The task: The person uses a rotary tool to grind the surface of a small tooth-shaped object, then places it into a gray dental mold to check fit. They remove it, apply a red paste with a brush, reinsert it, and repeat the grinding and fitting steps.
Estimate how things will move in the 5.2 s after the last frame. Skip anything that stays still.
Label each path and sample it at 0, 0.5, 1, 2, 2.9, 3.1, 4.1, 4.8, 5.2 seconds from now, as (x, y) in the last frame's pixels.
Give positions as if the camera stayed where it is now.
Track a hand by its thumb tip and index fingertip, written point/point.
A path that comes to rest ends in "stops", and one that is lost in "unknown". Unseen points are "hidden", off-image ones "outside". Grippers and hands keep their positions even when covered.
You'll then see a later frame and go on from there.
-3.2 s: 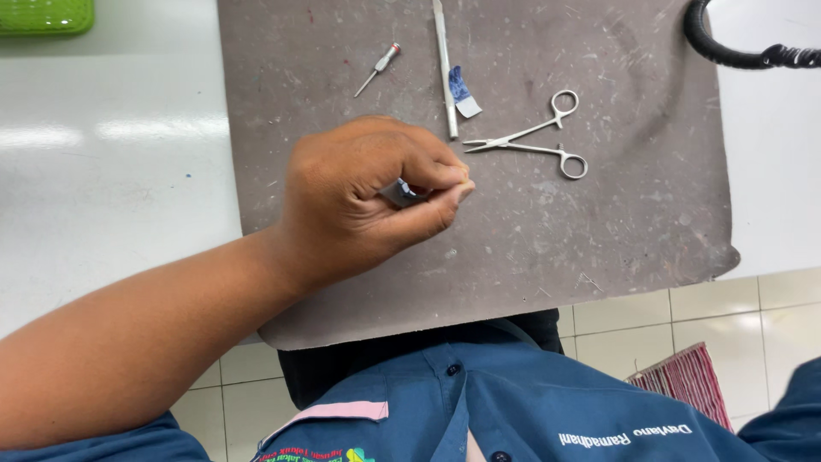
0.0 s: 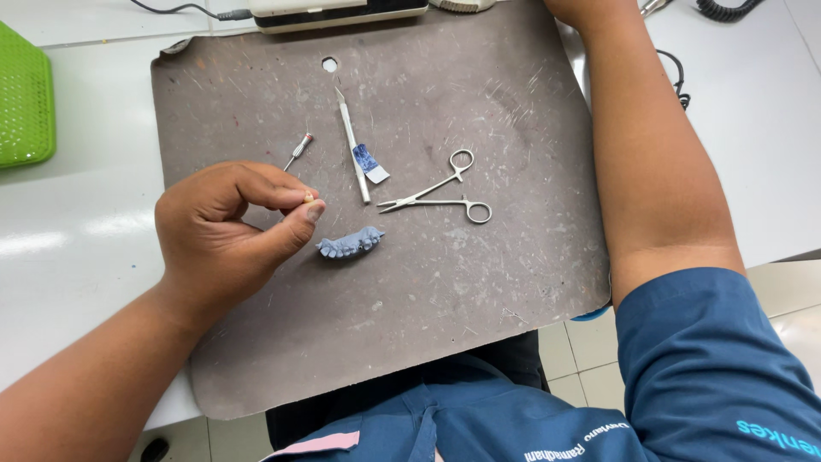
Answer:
small ivory tooth crown: (309, 198) (313, 210) (315, 197) (355, 240) (354, 243) stops
left hand: (314, 204)/(295, 209) (319, 219)/(301, 217) (316, 209)/(301, 205) (354, 257)/(335, 249) (352, 261)/(328, 259) stops

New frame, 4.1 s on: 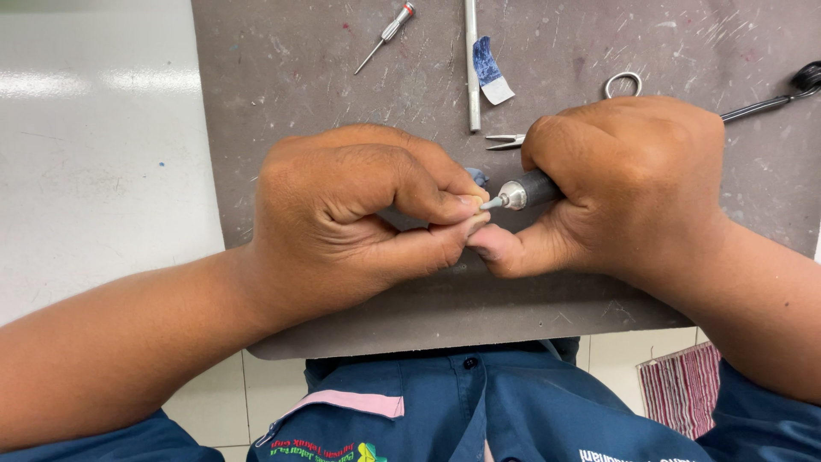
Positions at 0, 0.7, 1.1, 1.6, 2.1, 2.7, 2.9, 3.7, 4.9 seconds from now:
small ivory tooth crown: (478, 204) (479, 208) (479, 208) (479, 208) (484, 215) (482, 214) (482, 213) (485, 210) (479, 227)
left hand: (472, 224)/(446, 218) (471, 226)/(445, 219) (471, 228)/(446, 219) (469, 228)/(443, 223) (474, 246)/(451, 232) (468, 242)/(451, 229) (468, 244)/(447, 231) (473, 234)/(447, 224) (468, 229)/(455, 210)
right hand: (458, 241)/(554, 175) (460, 247)/(557, 181) (459, 250)/(558, 187) (460, 252)/(555, 182) (464, 262)/(559, 185) (462, 261)/(560, 183) (461, 261)/(558, 183) (463, 254)/(561, 179) (456, 255)/(555, 188)

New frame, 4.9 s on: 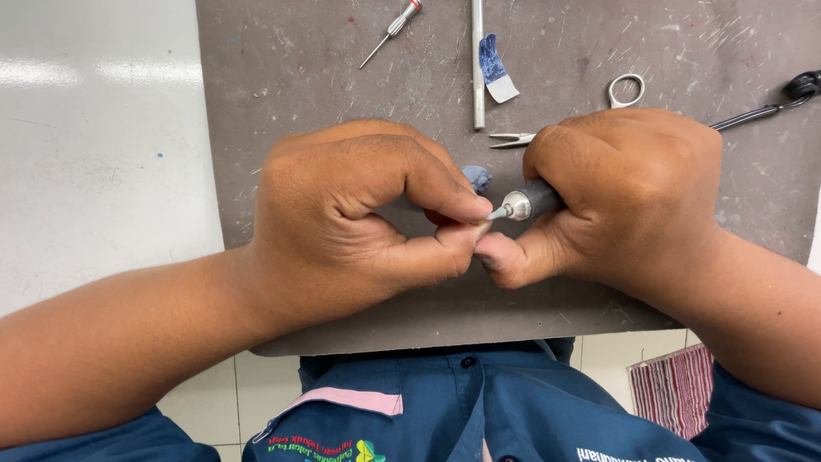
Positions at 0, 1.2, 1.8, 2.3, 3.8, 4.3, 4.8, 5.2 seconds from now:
black rotary tool: (609, 166) (611, 163) (611, 167) (609, 167) (661, 41) stops
blue-gray dental mold: (459, 185) (459, 185) (459, 185) (459, 185) (459, 185) (459, 185) (451, 184) (459, 167)
left hand: (473, 226)/(461, 206) (477, 220)/(460, 204) (484, 226)/(466, 206) (478, 228)/(463, 204) (465, 183)/(459, 165) (482, 180)/(489, 150) (437, 224)/(470, 165) (446, 196)/(467, 154)
right hand: (458, 252)/(558, 187) (462, 247)/(553, 182) (463, 253)/(556, 187) (462, 250)/(557, 192) (476, 214)/(488, 197) (508, 170)/(524, 171) (550, 133)/(554, 124) (530, 144)/(525, 137)

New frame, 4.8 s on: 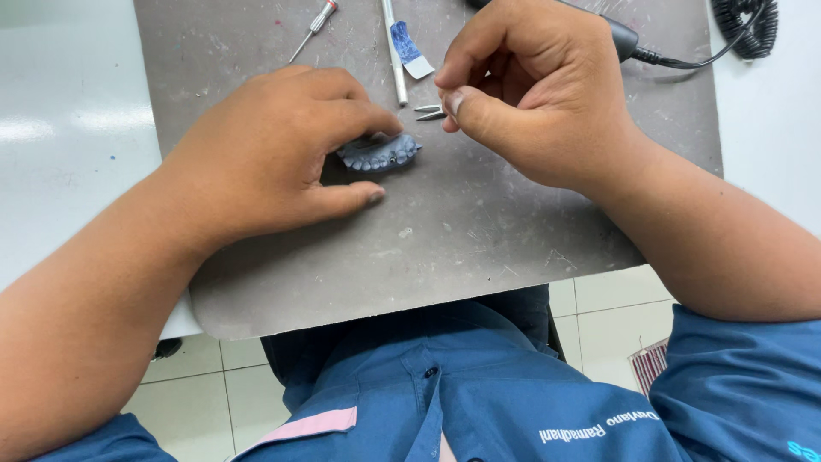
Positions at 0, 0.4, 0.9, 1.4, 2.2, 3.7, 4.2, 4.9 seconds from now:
small ivory tooth crown: hidden hidden (444, 98) (454, 73) (443, 114) (434, 149) (434, 153) (447, 148)
blue-gray dental mold: (380, 154) (384, 137) (389, 115) (387, 112) (393, 128) (391, 136) (391, 138) (412, 154)
left hand: (374, 194)/(393, 133) (376, 164)/(388, 124) (389, 138)/(379, 67) (384, 127)/(378, 65) (390, 151)/(387, 89) (405, 158)/(398, 100) (405, 162)/(399, 108) (387, 187)/(380, 131)
right hand: (452, 93)/(452, 83) (438, 106)/(434, 101) (459, 90)/(452, 84) (472, 67)/(454, 66) (455, 115)/(456, 108) (453, 156)/(446, 132) (448, 152)/(447, 119) (444, 192)/(475, 102)

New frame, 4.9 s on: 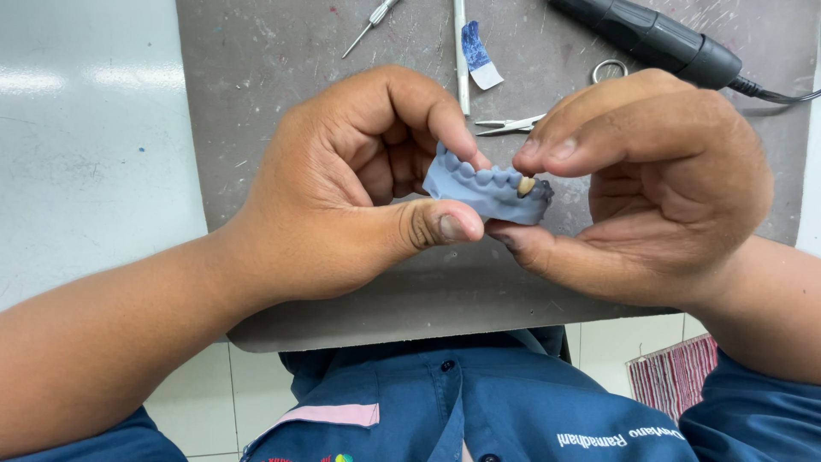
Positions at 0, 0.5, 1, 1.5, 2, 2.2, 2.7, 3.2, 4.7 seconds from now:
small ivory tooth crown: (525, 186) (524, 188) (528, 189) (529, 190) (533, 193) (532, 192) (509, 204) (490, 207) (525, 217)
left hand: (465, 239)/(455, 164) (473, 239)/(464, 158) (472, 231)/(469, 152) (473, 231)/(466, 161) (475, 236)/(473, 156) (476, 236)/(474, 156) (467, 190)/(490, 103) (463, 219)/(489, 91) (481, 246)/(480, 156)
right hand: (510, 230)/(572, 142) (522, 239)/(607, 180) (524, 239)/(610, 194) (521, 239)/(613, 184) (521, 239)/(604, 175) (518, 236)/(608, 169) (505, 259)/(581, 165) (497, 252)/(548, 211) (513, 235)/(550, 175)

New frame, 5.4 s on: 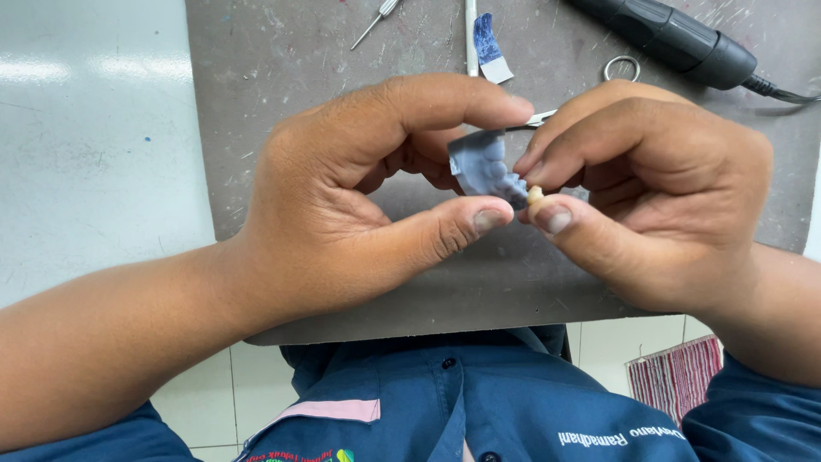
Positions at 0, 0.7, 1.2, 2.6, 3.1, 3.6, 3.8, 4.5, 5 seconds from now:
small ivory tooth crown: (535, 195) (527, 190) (523, 195) (522, 191) (520, 174) (518, 172) (520, 167) (512, 129) (523, 119)
blue-gray dental mold: (488, 172) (486, 161) (486, 159) (484, 166) (480, 163) (478, 159) (482, 152) (483, 122) (495, 129)
left hand: (494, 226)/(495, 124) (498, 221)/(495, 104) (500, 222)/(495, 106) (497, 214)/(491, 96) (491, 200)/(467, 94) (491, 200)/(469, 91) (491, 200)/(468, 87) (474, 184)/(435, 87) (523, 206)/(453, 89)
right hand: (540, 207)/(544, 173) (545, 196)/(534, 177) (539, 202)/(529, 183) (555, 174)/(536, 180) (539, 230)/(542, 166) (506, 237)/(540, 156) (510, 228)/(547, 148) (511, 157)/(560, 89) (520, 158)/(563, 78)

